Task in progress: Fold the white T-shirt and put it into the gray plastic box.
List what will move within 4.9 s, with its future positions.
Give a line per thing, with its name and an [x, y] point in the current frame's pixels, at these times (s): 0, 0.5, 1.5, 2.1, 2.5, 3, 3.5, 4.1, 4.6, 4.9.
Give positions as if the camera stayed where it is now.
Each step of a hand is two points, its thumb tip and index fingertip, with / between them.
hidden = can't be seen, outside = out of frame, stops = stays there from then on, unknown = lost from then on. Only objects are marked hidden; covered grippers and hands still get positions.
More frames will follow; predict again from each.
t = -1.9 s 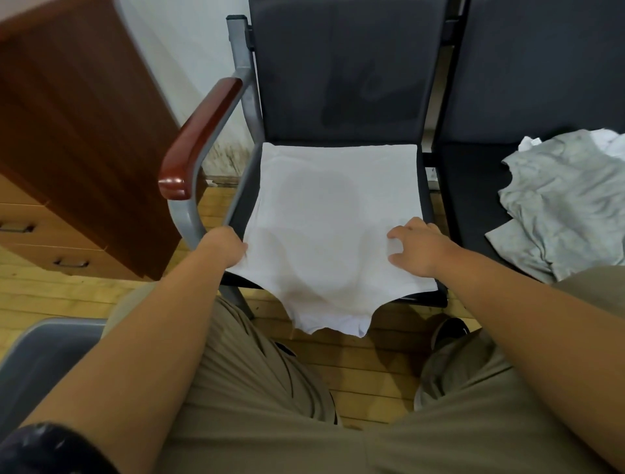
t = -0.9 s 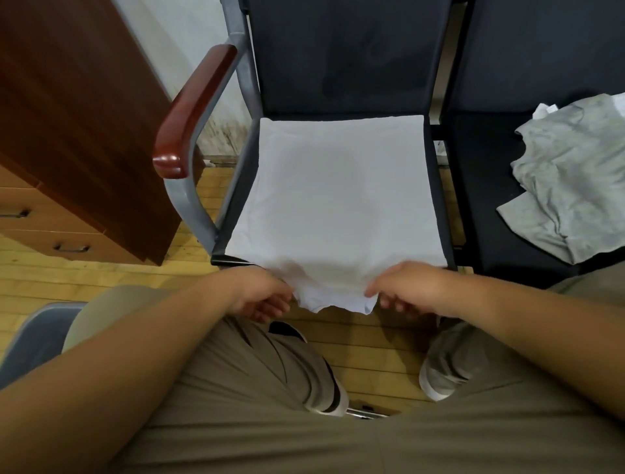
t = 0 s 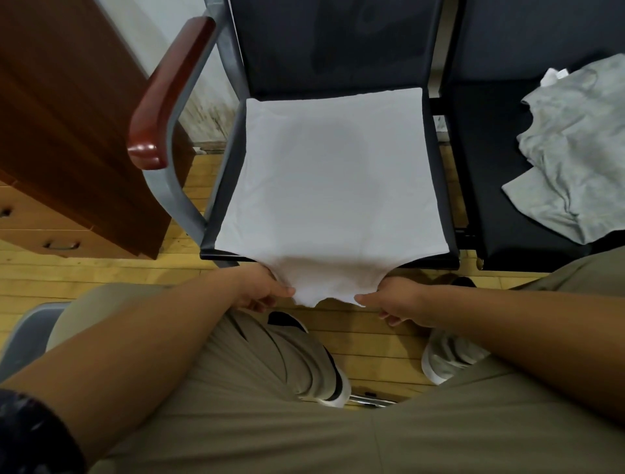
white sleeveless T-shirt: [331, 193] [333, 193] [334, 168] [334, 147] [340, 151] [334, 149] [330, 147] [330, 147] [336, 156] [331, 159]
left hand: [296, 293]/[286, 291] [286, 251]/[275, 255] [299, 209]/[286, 213] [296, 109]/[284, 110] [292, 104]/[293, 105] [279, 112]/[282, 117] [255, 181]/[248, 171] [252, 158]/[245, 155] [292, 199]/[287, 195] [261, 183]/[256, 178]
right hand: [356, 297]/[373, 303] [366, 262]/[381, 250] [372, 208]/[378, 210] [368, 89]/[378, 87] [367, 90]/[369, 92] [393, 123]/[394, 128] [405, 163]/[413, 162] [387, 156]/[396, 156] [375, 199]/[390, 188] [361, 166]/[384, 173]

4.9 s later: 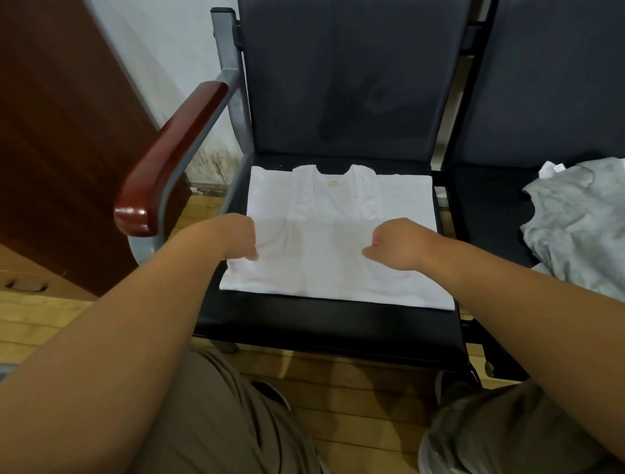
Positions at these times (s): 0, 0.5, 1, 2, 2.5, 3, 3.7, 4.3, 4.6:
white sleeveless T-shirt: [334, 237] [317, 245] [301, 250] [345, 239] [370, 236] [372, 235] [366, 224] [365, 212] [348, 204]
left hand: [257, 255]/[252, 247] [244, 253]/[234, 240] [237, 256]/[234, 248] [287, 247]/[285, 230] [358, 264]/[340, 261] [368, 268]/[363, 266] [443, 295]/[448, 296] [410, 273]/[421, 269] [364, 263]/[379, 253]
right hand: [366, 247]/[389, 259] [287, 205]/[297, 215] [234, 186]/[257, 173] [303, 148]/[309, 160] [351, 176]/[345, 176] [426, 182]/[424, 189] [438, 188]/[428, 185] [408, 159]/[405, 149] [367, 151]/[363, 128]

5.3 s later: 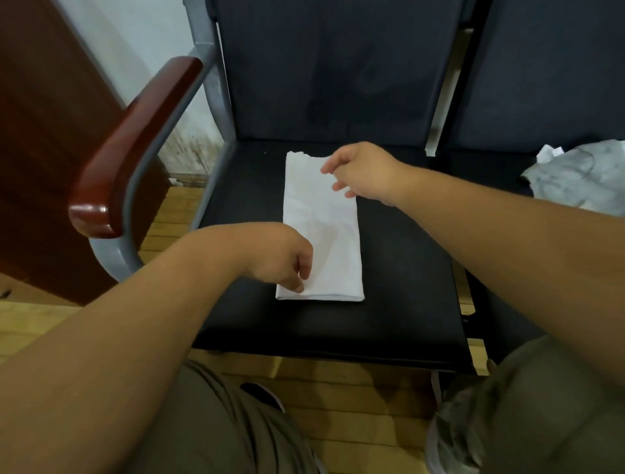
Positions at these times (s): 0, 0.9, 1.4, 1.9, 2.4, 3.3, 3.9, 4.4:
white sleeveless T-shirt: [322, 228] [327, 207] [327, 203] [331, 263] [323, 239] [323, 248] [284, 243] outside
left hand: [303, 286]/[307, 275] [318, 232]/[318, 231] [303, 230]/[302, 233] [317, 293]/[327, 289] [299, 199]/[299, 197] [300, 227]/[286, 215] [258, 223]/[251, 192] outside
right hand: [341, 171]/[322, 172] [338, 279]/[343, 246] [343, 224]/[350, 236] [355, 285]/[358, 289] [342, 200]/[339, 196] [347, 216]/[347, 202] [332, 213]/[314, 190] [86, 272]/[62, 254]

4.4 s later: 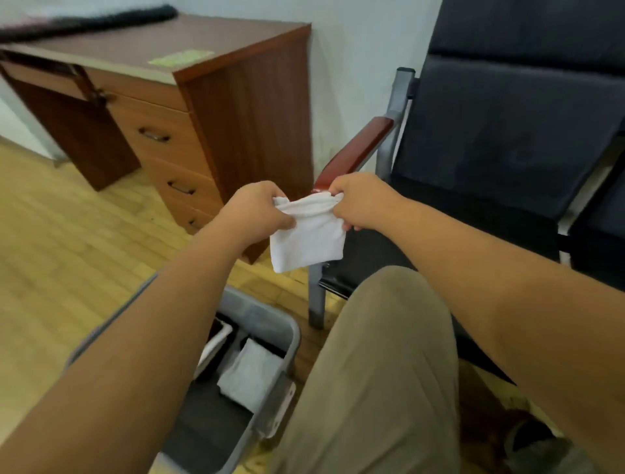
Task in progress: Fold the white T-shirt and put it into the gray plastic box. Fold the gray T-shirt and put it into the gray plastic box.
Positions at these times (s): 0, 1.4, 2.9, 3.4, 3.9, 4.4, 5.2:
white sleeveless T-shirt: [308, 233] [241, 363] hidden hidden hidden hidden hidden
gray sleeveless T-shirt: outside outside outside outside outside outside [529, 246]
left hand: [294, 220]/[288, 203] [227, 335]/[229, 342] outside outside outside outside [603, 169]/[599, 176]
right hand: [349, 214]/[335, 203] [263, 316]/[259, 313] outside outside outside outside outside

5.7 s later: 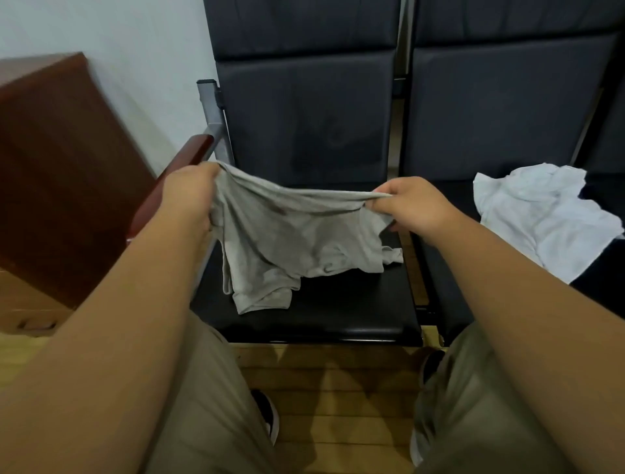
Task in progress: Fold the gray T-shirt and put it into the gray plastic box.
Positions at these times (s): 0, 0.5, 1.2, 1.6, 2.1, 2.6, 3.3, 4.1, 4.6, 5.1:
gray sleeveless T-shirt: [293, 235] [317, 249] [299, 220] [274, 224] [306, 259] [280, 204] [300, 255] [309, 257] [316, 275] [315, 276]
left hand: [221, 168]/[222, 176] [337, 218]/[332, 193] [298, 147]/[308, 150] [212, 145]/[222, 143] [224, 155]/[226, 160] outside [187, 144]/[178, 158] [238, 172]/[233, 184] [274, 216]/[267, 205] [265, 224]/[258, 211]
right hand: [370, 202]/[367, 203] [335, 186]/[331, 186] [322, 231]/[324, 228] [361, 229]/[354, 236] [372, 211]/[362, 224] outside [395, 141]/[421, 157] [360, 165]/[371, 174] [360, 208]/[357, 204] [353, 218]/[356, 211]

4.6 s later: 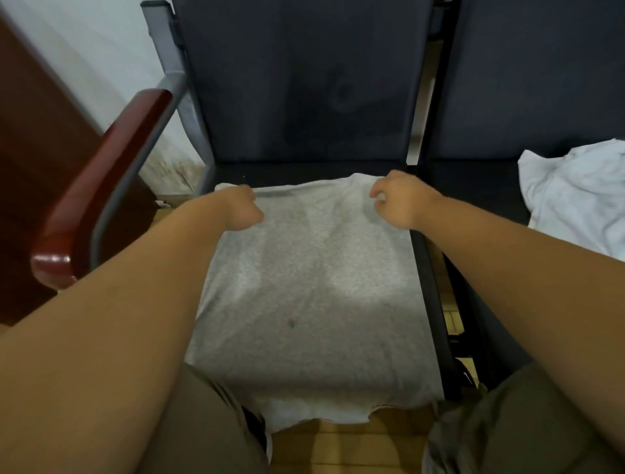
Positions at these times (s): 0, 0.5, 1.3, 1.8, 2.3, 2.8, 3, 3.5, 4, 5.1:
gray sleeveless T-shirt: [317, 293] [315, 292] [319, 291] [319, 291] [319, 291] [321, 291] [321, 292] [315, 292] [316, 291] [310, 277]
left hand: [261, 212]/[250, 194] [248, 221]/[239, 201] [254, 216]/[249, 194] [269, 203]/[268, 193] [272, 212]/[261, 184] [256, 204]/[250, 204] [245, 202]/[232, 184] [254, 217]/[233, 196] [249, 209]/[223, 186] [254, 203]/[234, 179]
right hand: [377, 202]/[372, 195] [367, 214]/[369, 203] [345, 215]/[351, 190] [331, 210]/[338, 193] [330, 212]/[336, 189] [330, 214]/[335, 188] [330, 213]/[335, 188] [329, 215]/[343, 195] [332, 217]/[347, 191] [346, 200]/[369, 177]

